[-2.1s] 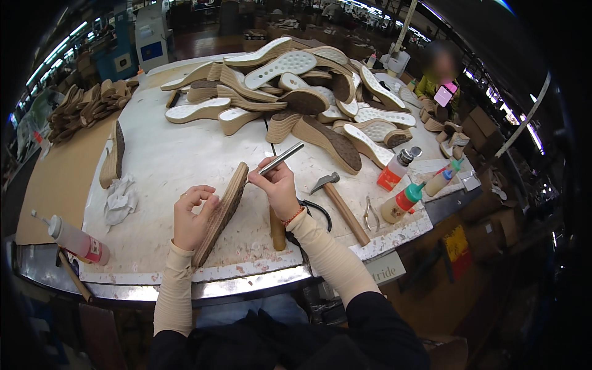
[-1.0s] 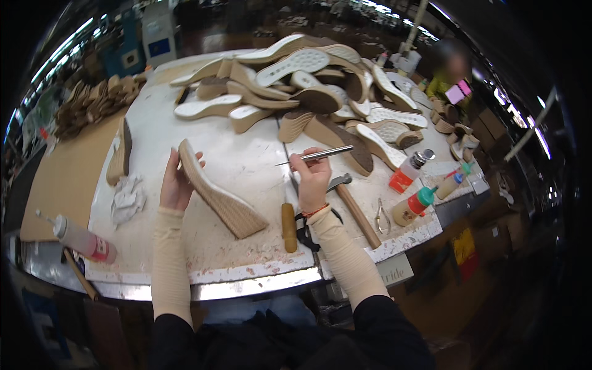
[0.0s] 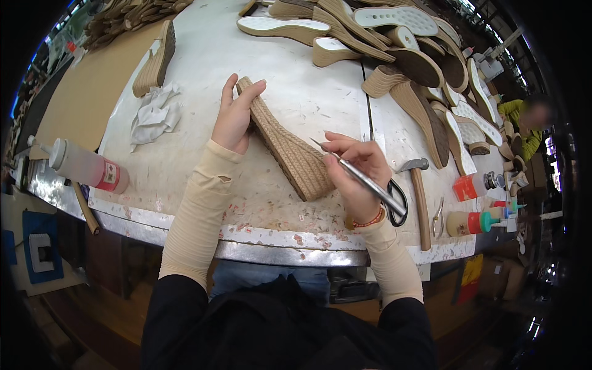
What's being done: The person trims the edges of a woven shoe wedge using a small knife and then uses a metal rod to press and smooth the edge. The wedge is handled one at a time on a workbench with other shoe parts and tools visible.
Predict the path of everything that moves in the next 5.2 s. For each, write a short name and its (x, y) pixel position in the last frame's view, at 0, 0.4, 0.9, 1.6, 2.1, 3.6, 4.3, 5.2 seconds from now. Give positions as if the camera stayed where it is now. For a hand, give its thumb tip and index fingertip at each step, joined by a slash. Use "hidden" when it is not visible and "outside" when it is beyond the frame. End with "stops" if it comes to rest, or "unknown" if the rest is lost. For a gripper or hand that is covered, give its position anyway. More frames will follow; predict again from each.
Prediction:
woven jute wedge sole: (285, 146) (284, 144) (285, 145) (286, 146) (277, 146) (300, 126) (251, 119) (250, 100)
pointed silver metal rod: (363, 179) (353, 185) (354, 180) (400, 155) (394, 153) (380, 129) (369, 139) (388, 141)
left hand: (261, 82)/(241, 77) (264, 83)/(243, 75) (264, 84)/(243, 77) (259, 82)/(241, 74) (249, 81)/(233, 74) (286, 110)/(281, 71) (209, 79)/(243, 72) (213, 49)/(267, 52)
right hand: (328, 157)/(342, 153) (316, 164)/(324, 165) (316, 161)/(326, 161) (367, 135)/(374, 136) (360, 134)/(365, 132) (371, 136)/(378, 136) (373, 145)/(373, 143) (331, 170)/(351, 152)

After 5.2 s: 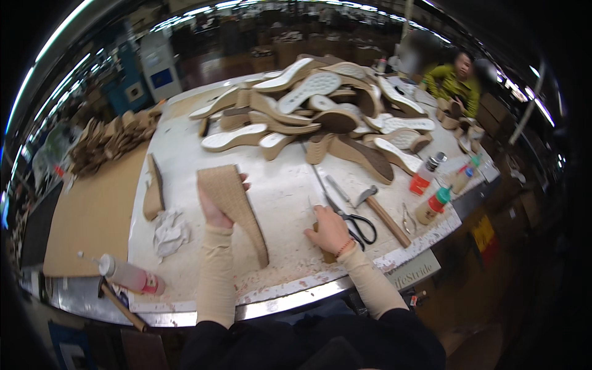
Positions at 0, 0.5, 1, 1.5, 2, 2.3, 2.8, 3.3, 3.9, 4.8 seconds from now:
woven jute wedge sole: (234, 205) (247, 215) (255, 228) (254, 228) (250, 229) (247, 228) (239, 224) (251, 226) (279, 279) (245, 210)
small wooden-handled knife: (320, 231) (312, 233) (271, 245) (308, 222) (327, 238) (335, 238) stops
small metal nippers: (407, 219) (407, 219) (407, 219) (407, 219) (407, 219) (407, 219) (410, 214) (412, 209) (307, 222) (315, 223)
left hand: (197, 177)/(232, 169) (207, 185)/(246, 175) (208, 194)/(247, 181) (206, 197)/(247, 181) (207, 196)/(247, 185) (203, 198)/(239, 181) (192, 201)/(228, 185) (203, 198)/(245, 181) (299, 227)/(322, 234) (247, 209)/(247, 186)
right hand: (308, 230)/(317, 211) (307, 234)/(305, 210) (279, 261)/(266, 232) (307, 237)/(301, 208) (323, 238)/(324, 215) (343, 220)/(346, 207) (388, 209)/(390, 209) (412, 214)/(414, 218) (302, 245)/(296, 223) (302, 227)/(306, 222)

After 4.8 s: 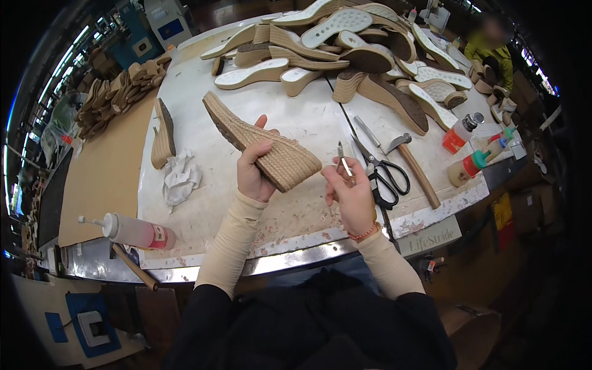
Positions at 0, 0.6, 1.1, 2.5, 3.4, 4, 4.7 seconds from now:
small metal nippers: (344, 164) (312, 200) (316, 198) (316, 191) (307, 198) (313, 192) (308, 198)
left hand: (266, 145)/(267, 119) (275, 164)/(276, 127) (275, 165)/(276, 127) (274, 168)/(277, 128) (275, 171)/(271, 129) stops
right hand: (329, 167)/(334, 162) (324, 197)/(314, 214) (326, 193)/(318, 213) (327, 194)/(329, 211) (323, 194)/(312, 211) (330, 189)/(325, 209) (324, 195)/(314, 211)

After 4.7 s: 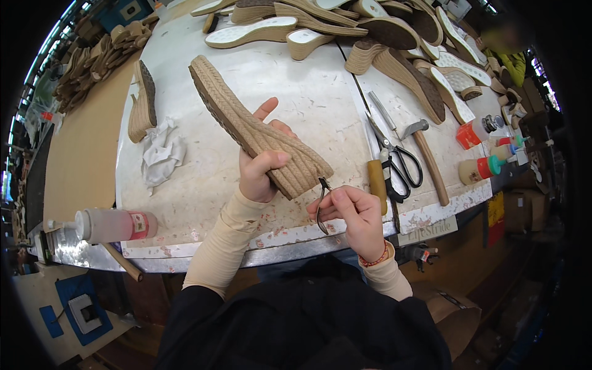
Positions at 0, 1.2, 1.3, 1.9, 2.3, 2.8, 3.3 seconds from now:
left hand: (282, 157)/(274, 102) (281, 158)/(277, 104) (283, 160)/(277, 104) (289, 165)/(290, 110) (285, 161)/(284, 107) (290, 166)/(289, 107) (281, 159)/(281, 105)

